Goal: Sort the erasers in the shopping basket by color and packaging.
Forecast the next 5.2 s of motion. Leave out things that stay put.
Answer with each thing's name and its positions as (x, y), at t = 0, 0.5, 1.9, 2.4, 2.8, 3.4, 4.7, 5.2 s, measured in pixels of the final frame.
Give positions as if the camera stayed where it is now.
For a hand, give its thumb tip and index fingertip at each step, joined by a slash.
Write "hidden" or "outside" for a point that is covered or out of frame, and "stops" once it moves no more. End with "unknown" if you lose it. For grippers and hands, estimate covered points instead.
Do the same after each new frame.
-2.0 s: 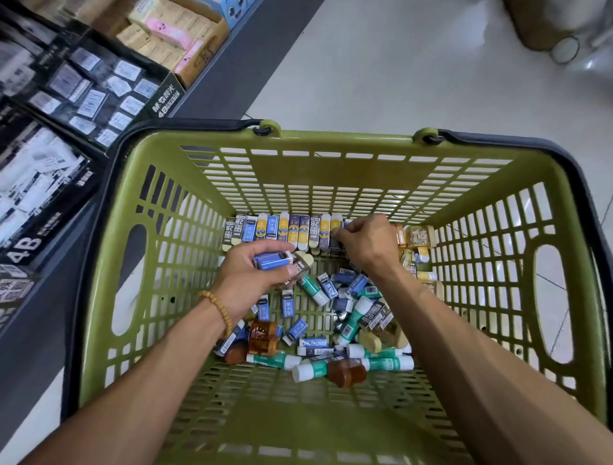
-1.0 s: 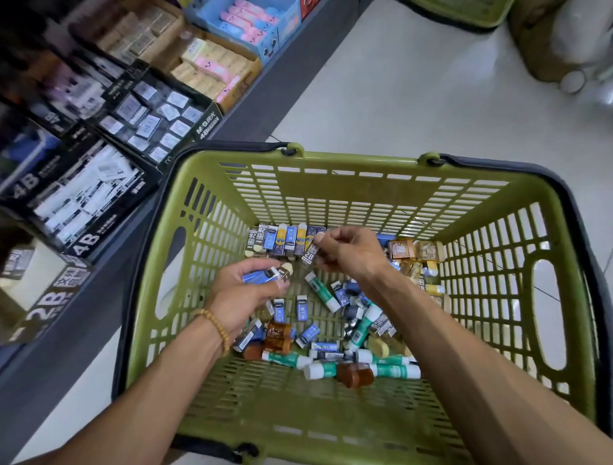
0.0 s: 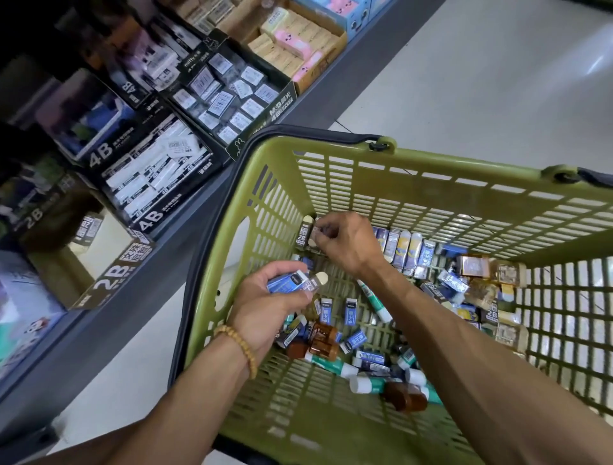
brown 2B eraser: (315, 282) (324, 258) (315, 232) stops
blue eraser: (286, 283) (308, 284) (324, 235) stops
blue eraser: hidden hidden (307, 284) (314, 283) (365, 271) (491, 277) (505, 260) (502, 260)
green glue stick: hidden hidden hidden hidden hidden hidden (437, 320) (417, 331)
left hand: (317, 299)/(312, 267) (308, 277)/(313, 262) (309, 300)/(316, 272) (311, 278)/(316, 269) (361, 285)/(360, 273) (470, 368)/(459, 295) (440, 350)/(442, 307) (431, 379)/(418, 324)
right hand: (317, 232)/(315, 231) (329, 248)/(333, 256) (326, 226)/(331, 242) (322, 263)/(324, 275) (357, 266)/(364, 273) (500, 257)/(496, 271) (513, 246)/(503, 256) (508, 248)/(501, 257)

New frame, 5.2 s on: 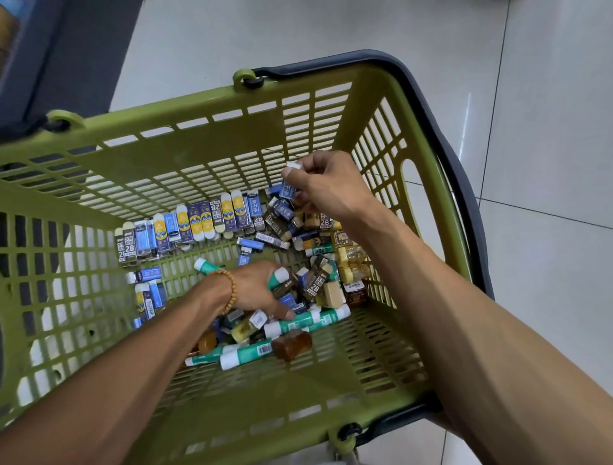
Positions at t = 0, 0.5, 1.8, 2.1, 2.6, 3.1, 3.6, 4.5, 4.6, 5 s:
blue eraser: (289, 183) (287, 191) (168, 228) (154, 232) stops
green glue stick: (277, 279) (268, 288) (75, 300) (77, 296) (90, 291) (112, 288) (112, 288) (112, 284) (110, 283) (121, 282)
brown 2B eraser: hidden hidden (125, 295) (128, 292) (164, 235) (168, 230) (163, 228) stops
blue eraser: hidden hidden (109, 294) (110, 289) (113, 283) (132, 268) (144, 264) (176, 219) stops
purple and yellow eraser: hidden hidden hidden hidden (132, 307) (145, 300) (152, 293) (144, 279) (141, 278) (196, 221)
left hand: (297, 314)/(282, 271) (298, 330)/(280, 293) (137, 300)/(121, 277) (137, 293)/(124, 270) (129, 273)/(129, 269) (127, 273)/(140, 263) (138, 272)/(136, 258) stops
right hand: (285, 170)/(291, 180) (281, 177)/(288, 186) (167, 228)/(171, 234) (147, 228)/(168, 248) (154, 213)/(178, 235) (167, 226)/(179, 233) (142, 269)/(156, 274) (149, 250)/(147, 261) (141, 278)/(145, 277) (196, 219)/(202, 230)

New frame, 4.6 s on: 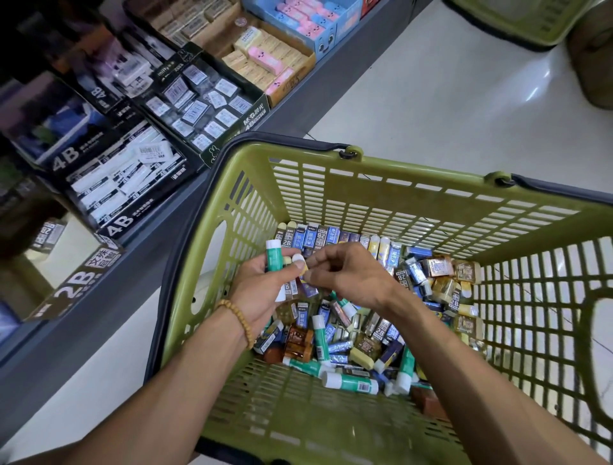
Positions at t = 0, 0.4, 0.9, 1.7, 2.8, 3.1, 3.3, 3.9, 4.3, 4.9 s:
green glue stick: (275, 266) (284, 270) (280, 270) (283, 270) (315, 334) (339, 320) stops
purple and yellow eraser: (305, 275) (347, 248) (342, 245) stops
brown 2B eraser: hidden (301, 276) (301, 276) (309, 272) (352, 250) stops
blue eraser: hidden hidden hidden hidden (301, 313) (320, 285) (348, 270) (450, 272) (456, 261) (448, 263)
left hand: (305, 266)/(303, 253) (308, 271)/(306, 255) (304, 269)/(302, 255) (308, 267)/(302, 255) (332, 341)/(316, 327) (324, 286)/(338, 270) (348, 272)/(352, 259) (402, 357)/(394, 301) (399, 373)/(411, 309) (391, 371)/(414, 307)
right hand: (305, 275)/(307, 276) (347, 245)/(349, 257) (345, 238)/(347, 252) (346, 244)/(346, 253) (349, 238)/(358, 252) (362, 245)/(360, 260) (363, 262)/(357, 277) (456, 281)/(457, 276) (460, 267)/(461, 263) (454, 270)/(456, 265)

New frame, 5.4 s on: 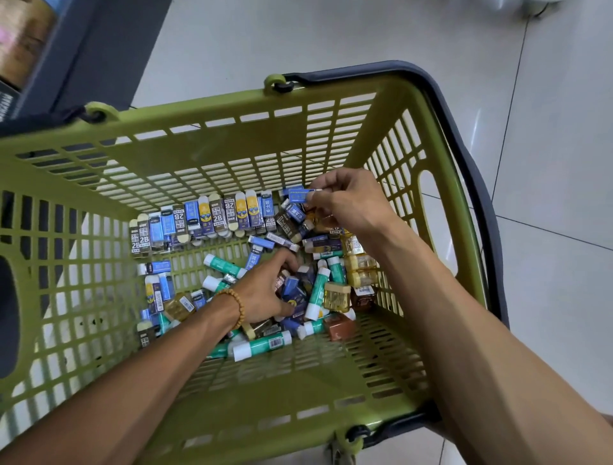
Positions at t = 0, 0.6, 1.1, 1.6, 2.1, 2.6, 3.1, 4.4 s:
blue eraser: (300, 195) (300, 197) (248, 209) (231, 210) (226, 210) stops
purple and yellow eraser: hidden hidden (241, 272) (192, 259) (195, 252) (216, 252) (238, 208) (238, 207)
purple and yellow eraser: hidden hidden (235, 257) (189, 251) (192, 248) (210, 253) (211, 246) (250, 205)
blue eraser: hidden (300, 283) (220, 265) (169, 263) (169, 260) (184, 259) (177, 248) (208, 247)
left hand: (296, 310)/(297, 269) (317, 304)/(315, 265) (248, 276)/(246, 256) (197, 259)/(193, 247) (202, 261)/(198, 245) (217, 258)/(210, 246) (194, 246)/(198, 233) (212, 248)/(204, 226)
right hand: (310, 198)/(312, 193) (309, 198)/(310, 195) (259, 209)/(259, 208) (231, 207)/(246, 226) (193, 247)/(196, 253) (207, 251)/(214, 257) (238, 202)/(242, 216) (225, 239)/(228, 249)

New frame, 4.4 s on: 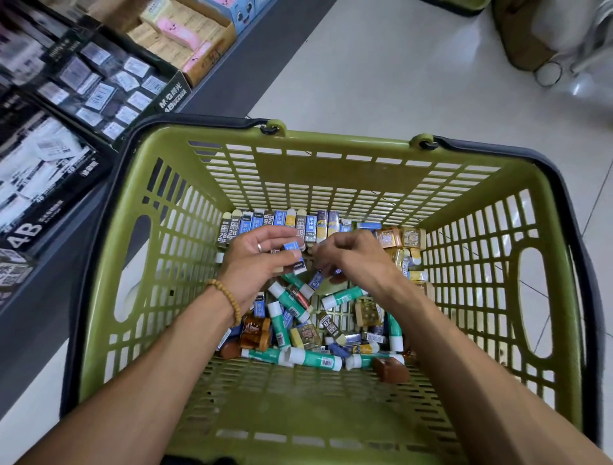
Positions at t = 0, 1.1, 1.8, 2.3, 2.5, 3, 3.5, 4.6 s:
blue eraser: (294, 256) (345, 228) stops
brown 2B eraser: hidden (295, 273) (390, 247) (385, 240) (386, 242) (383, 241) (385, 240) (252, 225)
purple and yellow eraser: hidden hidden hidden hidden hidden hidden (365, 342) (233, 284)
left hand: (301, 259)/(299, 237) (302, 266)/(305, 252) (356, 312)/(357, 293) (358, 352)/(356, 338) (357, 351)/(357, 342) (362, 361)/(368, 349) (357, 351)/(359, 322) (232, 292)/(238, 290)
right hand: (314, 253)/(314, 263) (345, 233)/(348, 242) (401, 250)/(396, 258) (396, 241)/(392, 250) (396, 243)/(393, 250) (396, 241)/(392, 248) (396, 242)/(393, 248) (259, 226)/(261, 231)

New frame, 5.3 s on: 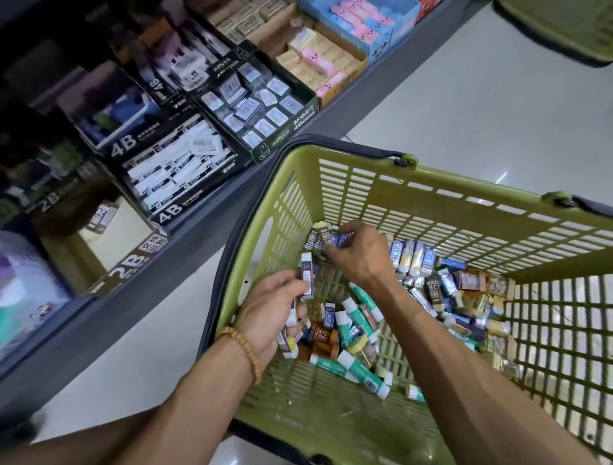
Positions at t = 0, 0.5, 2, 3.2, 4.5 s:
purple and yellow eraser: (307, 274) (309, 274) (323, 231) stops
purple and yellow eraser: (291, 314) (292, 315) (339, 290) (341, 239) (358, 241)
purple and yellow eraser: (285, 343) (286, 342) (330, 262) (332, 288) (479, 273)
left hand: (309, 281)/(303, 271) (312, 280)/(309, 269) (329, 254)/(336, 239) (330, 292)/(326, 276) (397, 330)/(409, 302)
right hand: (327, 242)/(337, 232) (311, 241)/(320, 235) (360, 295)/(358, 304) (341, 235)/(348, 256) (481, 268)/(489, 275)

